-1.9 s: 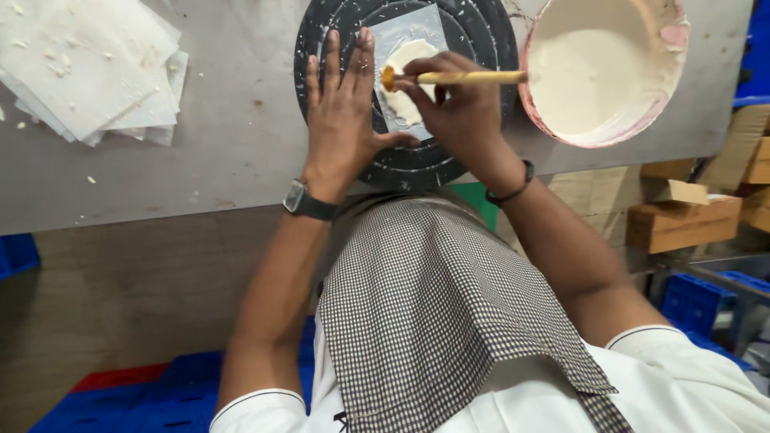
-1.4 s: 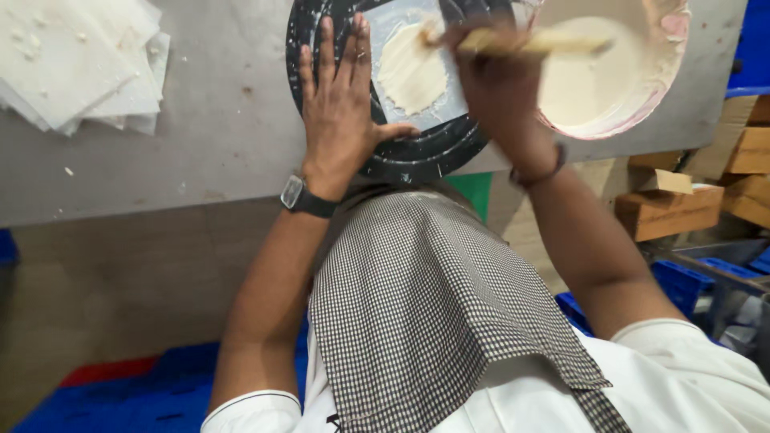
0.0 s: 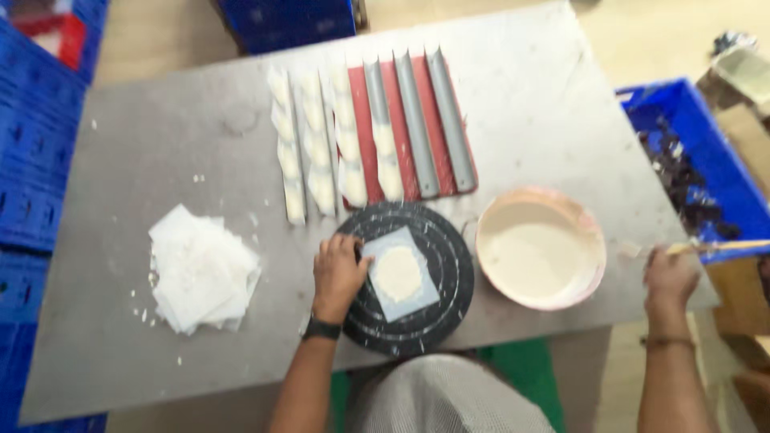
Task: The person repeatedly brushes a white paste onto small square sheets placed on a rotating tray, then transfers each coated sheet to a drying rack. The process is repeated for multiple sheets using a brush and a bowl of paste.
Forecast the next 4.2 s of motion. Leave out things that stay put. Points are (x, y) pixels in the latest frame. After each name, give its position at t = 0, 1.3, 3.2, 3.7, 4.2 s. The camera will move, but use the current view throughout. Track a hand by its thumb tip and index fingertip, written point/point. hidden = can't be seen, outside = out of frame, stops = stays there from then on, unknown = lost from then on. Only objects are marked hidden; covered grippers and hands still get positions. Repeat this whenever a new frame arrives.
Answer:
wooden-handled brush: (704, 248) (608, 237) stops
paste-coated square sheet: (398, 273) (368, 270) hidden hidden hidden
left hand: (371, 260)/(359, 245) (394, 298)/(410, 280) (393, 283)/(390, 286) (380, 273)/(381, 273) (249, 286)/(207, 281)
right hand: (659, 241)/(650, 250) (397, 320)/(398, 303) unknown

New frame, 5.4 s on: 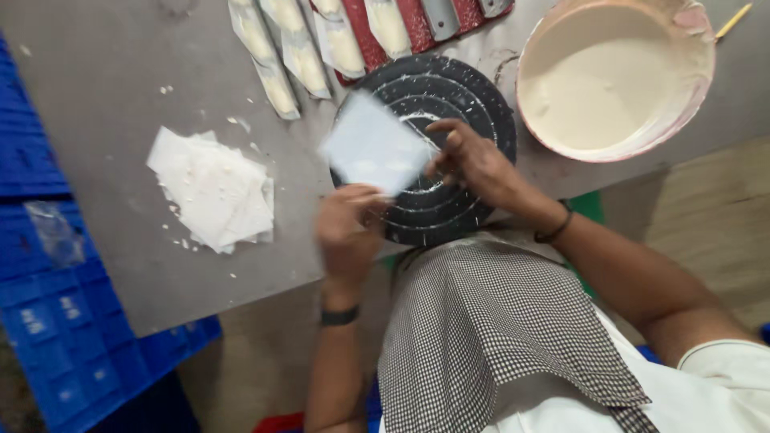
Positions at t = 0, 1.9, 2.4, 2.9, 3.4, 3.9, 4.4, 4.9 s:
wooden-handled brush: (729, 25) (729, 25) (729, 25) (729, 25) (729, 25) outside (716, 67) (648, 110)
translucent square sheet: (377, 147) (423, 157) stops
left hand: (375, 204)/(367, 202) (425, 184)/(415, 177) (427, 186)/(417, 180) (416, 177)/(408, 170) (374, 170)/(370, 166) (364, 174)/(360, 169) (382, 164)/(376, 160) (389, 167)/(384, 166)

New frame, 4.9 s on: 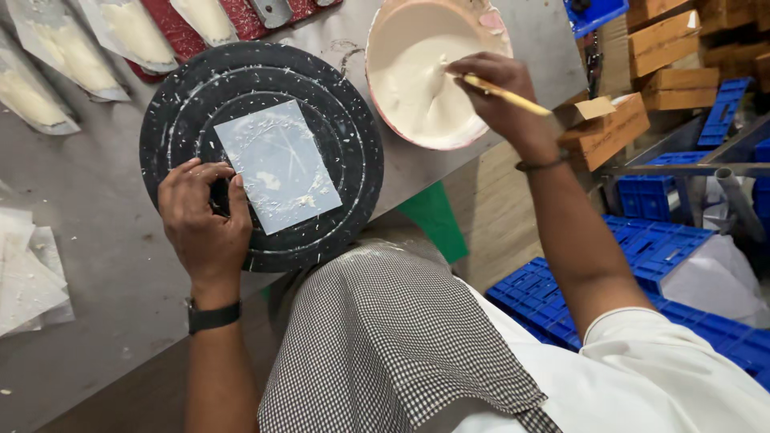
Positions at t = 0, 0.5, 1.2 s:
wooden-handled brush: (491, 89) (519, 49) (365, 113)
left hand: (235, 179)/(227, 178) (242, 182)/(228, 171) (339, 187)/(257, 129)
right hand: (456, 80)/(455, 73) (505, 41)/(490, 43) (320, 132)/(322, 127)

